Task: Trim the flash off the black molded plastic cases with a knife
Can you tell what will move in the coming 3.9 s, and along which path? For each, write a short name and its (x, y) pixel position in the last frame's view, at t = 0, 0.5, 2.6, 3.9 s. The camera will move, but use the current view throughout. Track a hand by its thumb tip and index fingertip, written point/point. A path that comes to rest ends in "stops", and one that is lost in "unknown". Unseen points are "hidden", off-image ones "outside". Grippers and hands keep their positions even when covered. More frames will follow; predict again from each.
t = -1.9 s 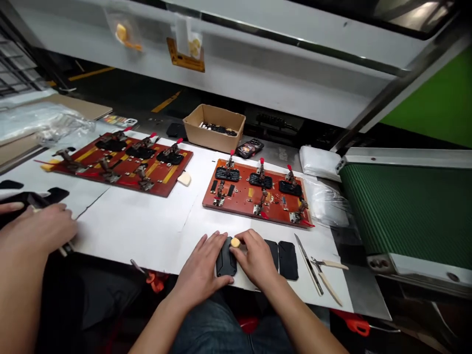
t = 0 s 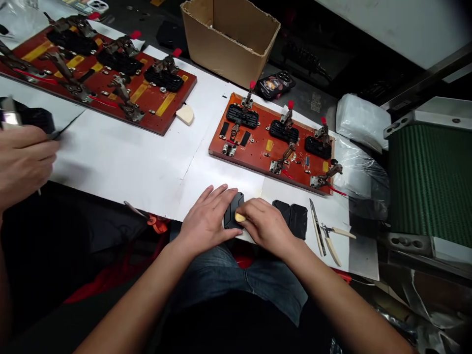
black molded plastic case: (234, 211) (235, 213) (282, 285) (210, 255)
small yellow tool: (240, 216) (248, 227) (336, 157) (336, 157)
orange air blow gun: (344, 277) hidden (349, 270) outside
left hand: (240, 227)/(239, 191) (240, 230)/(239, 191) (260, 290)/(273, 257) (206, 256)/(203, 214)
right hand: (245, 223)/(240, 223) (246, 218)/(244, 221) (344, 265)/(334, 264) outside

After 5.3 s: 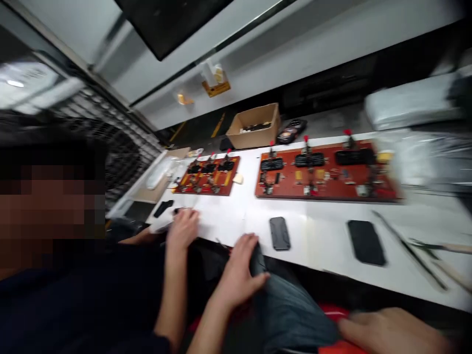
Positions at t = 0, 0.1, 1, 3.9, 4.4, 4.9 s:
black molded plastic case: (256, 261) (262, 240) (261, 224) stops
black molded plastic case: (366, 242) (366, 242) (295, 280) hidden hidden (323, 250)
small clear plastic bag: hidden hidden hidden (425, 150) (423, 144) (425, 168)
left hand: (263, 270)/(258, 238) (271, 255)/(266, 221) (308, 310)/(296, 254) unknown

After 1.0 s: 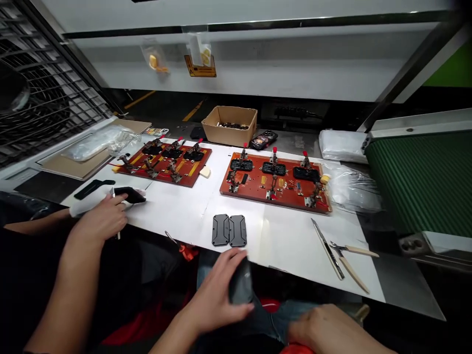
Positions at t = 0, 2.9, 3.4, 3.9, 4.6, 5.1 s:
black molded plastic case: (240, 282) hidden hidden (270, 252) (279, 259) (275, 263)
orange air blow gun: (296, 349) (375, 304) stops
small clear plastic bag: hidden (343, 182) (343, 177) (344, 193) (309, 252) (304, 264)
right hand: outside (329, 190)/(334, 189) (329, 183)/(335, 187) (344, 209)/(333, 215) (317, 256)/(313, 253) (312, 260)/(311, 273)

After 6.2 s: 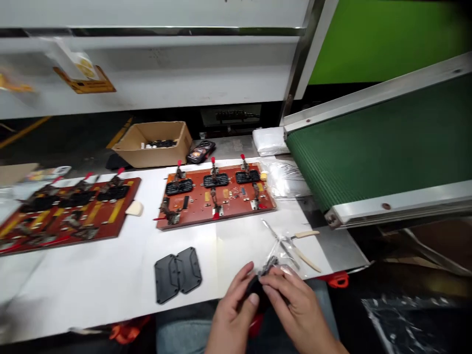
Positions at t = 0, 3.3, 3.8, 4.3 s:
black molded plastic case: (167, 278) hidden hidden (241, 297)
small clear plastic bag: hidden (280, 176) (280, 180) (258, 244)
right hand: (271, 289)/(261, 283) (276, 191)/(278, 187) (281, 186)/(285, 189) (254, 246)/(255, 255)

